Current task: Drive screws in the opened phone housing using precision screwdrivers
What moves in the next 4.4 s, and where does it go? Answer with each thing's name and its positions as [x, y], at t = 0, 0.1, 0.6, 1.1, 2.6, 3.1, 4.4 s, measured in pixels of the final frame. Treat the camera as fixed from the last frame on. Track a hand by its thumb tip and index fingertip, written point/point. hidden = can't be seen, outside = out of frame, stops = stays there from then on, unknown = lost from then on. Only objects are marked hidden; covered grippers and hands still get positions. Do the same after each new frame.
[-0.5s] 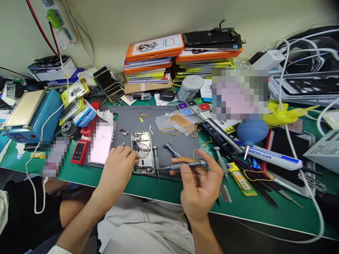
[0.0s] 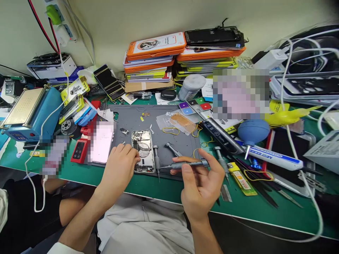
left hand: [137, 156]/[136, 159] [137, 156]/[137, 159] [137, 156]/[136, 160] [136, 159]/[136, 161] [131, 160]/[139, 161] [110, 146]/[111, 148] [116, 157]/[120, 156]

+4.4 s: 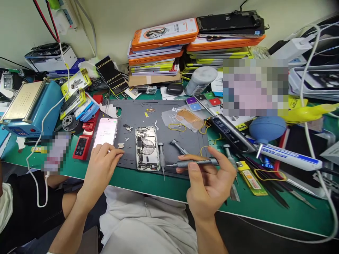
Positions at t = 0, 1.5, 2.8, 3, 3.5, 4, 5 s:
gray precision screwdriver: [192, 163] [186, 160] hidden hidden [163, 153] stops
gray precision screwdriver: [180, 148] [180, 148] [189, 143] [165, 151] [147, 159] [144, 160] [139, 163]
left hand: [119, 153]/[122, 153] [136, 165]/[139, 166] [133, 164]/[135, 161] [130, 163]/[132, 163] [131, 163]/[134, 165] stops
right hand: [189, 162]/[206, 151] [189, 161]/[208, 147] [179, 145]/[183, 143] [160, 154]/[169, 142] [142, 160]/[141, 149] [141, 160]/[137, 150] [138, 164]/[128, 155]

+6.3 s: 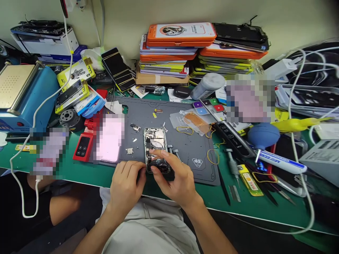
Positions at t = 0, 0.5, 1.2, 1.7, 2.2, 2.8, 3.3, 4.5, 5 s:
gray precision screwdriver: [160, 164] [176, 163] [170, 166] [164, 167] [170, 166] [178, 168] [188, 169] [157, 163] [162, 164]
left hand: [142, 168]/[146, 167] [145, 168]/[147, 167] [139, 167]/[142, 173] [140, 167]/[143, 172] [142, 166]/[144, 170] [150, 171]/[153, 169] [144, 173]/[147, 174] [132, 169]/[133, 172] [132, 169]/[133, 172]
right hand: [153, 166]/[162, 152] [165, 166]/[184, 153] [165, 166]/[170, 154] [166, 172]/[159, 164] [171, 172]/[170, 158] [171, 170]/[185, 157] [185, 171]/[201, 156] [157, 165]/[152, 165] [160, 166]/[152, 158]

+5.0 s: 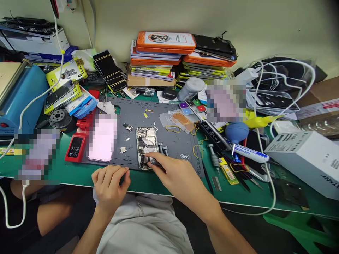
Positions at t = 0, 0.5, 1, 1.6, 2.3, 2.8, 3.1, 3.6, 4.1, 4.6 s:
gray precision screwdriver: [154, 162] [157, 165] [143, 164] [197, 170] [214, 161] [210, 160] [211, 161] [210, 161] [207, 163] [224, 151]
left hand: [126, 168]/[126, 170] [121, 168]/[122, 169] [122, 159]/[124, 158] [127, 154]/[134, 156] [126, 150]/[131, 149] [134, 154]/[132, 155] [132, 156]/[133, 158] [127, 152]/[129, 152] [120, 160]/[123, 158] [137, 170]/[141, 168]
right hand: [152, 163]/[144, 156] [154, 165]/[147, 164] [143, 162]/[133, 161] [178, 165]/[170, 162] [191, 156]/[184, 153] [189, 156]/[183, 154] [189, 157]/[183, 154] [188, 157]/[183, 154] [185, 159]/[182, 152] [206, 154]/[222, 146]

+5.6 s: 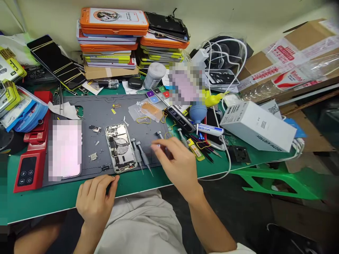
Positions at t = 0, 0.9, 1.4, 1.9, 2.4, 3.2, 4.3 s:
gray precision screwdriver: [144, 157] [143, 150] [149, 152] [154, 151] [161, 152] [150, 170] [151, 150]
gray precision screwdriver: [138, 155] [138, 155] [138, 155] [138, 155] [138, 155] [138, 155] [164, 163]
left hand: [114, 175]/[113, 179] [111, 177]/[112, 181] [111, 176]/[112, 182] [112, 176]/[111, 181] [115, 177]/[112, 169] [122, 169]/[115, 150] [107, 181]/[115, 179]
right hand: [152, 145]/[152, 145] [149, 144]/[147, 148] [150, 154]/[148, 153] [150, 154]/[151, 147] [158, 155]/[170, 142] [158, 160]/[148, 148] [175, 153]/[169, 141]

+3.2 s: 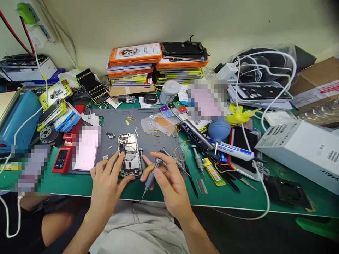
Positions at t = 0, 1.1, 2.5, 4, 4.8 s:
gray precision screwdriver: [151, 177] [151, 156] stops
gray precision screwdriver: [142, 162] [170, 175] [171, 167] [195, 151] [189, 144]
left hand: [128, 172]/[124, 153] [113, 177]/[119, 177] [106, 173]/[105, 170] [152, 186]/[155, 177] [112, 173]/[112, 170]
right hand: [156, 168]/[149, 156] [178, 166]/[175, 154] [162, 165]/[178, 150] [181, 150]/[194, 135] [146, 158]/[150, 148]

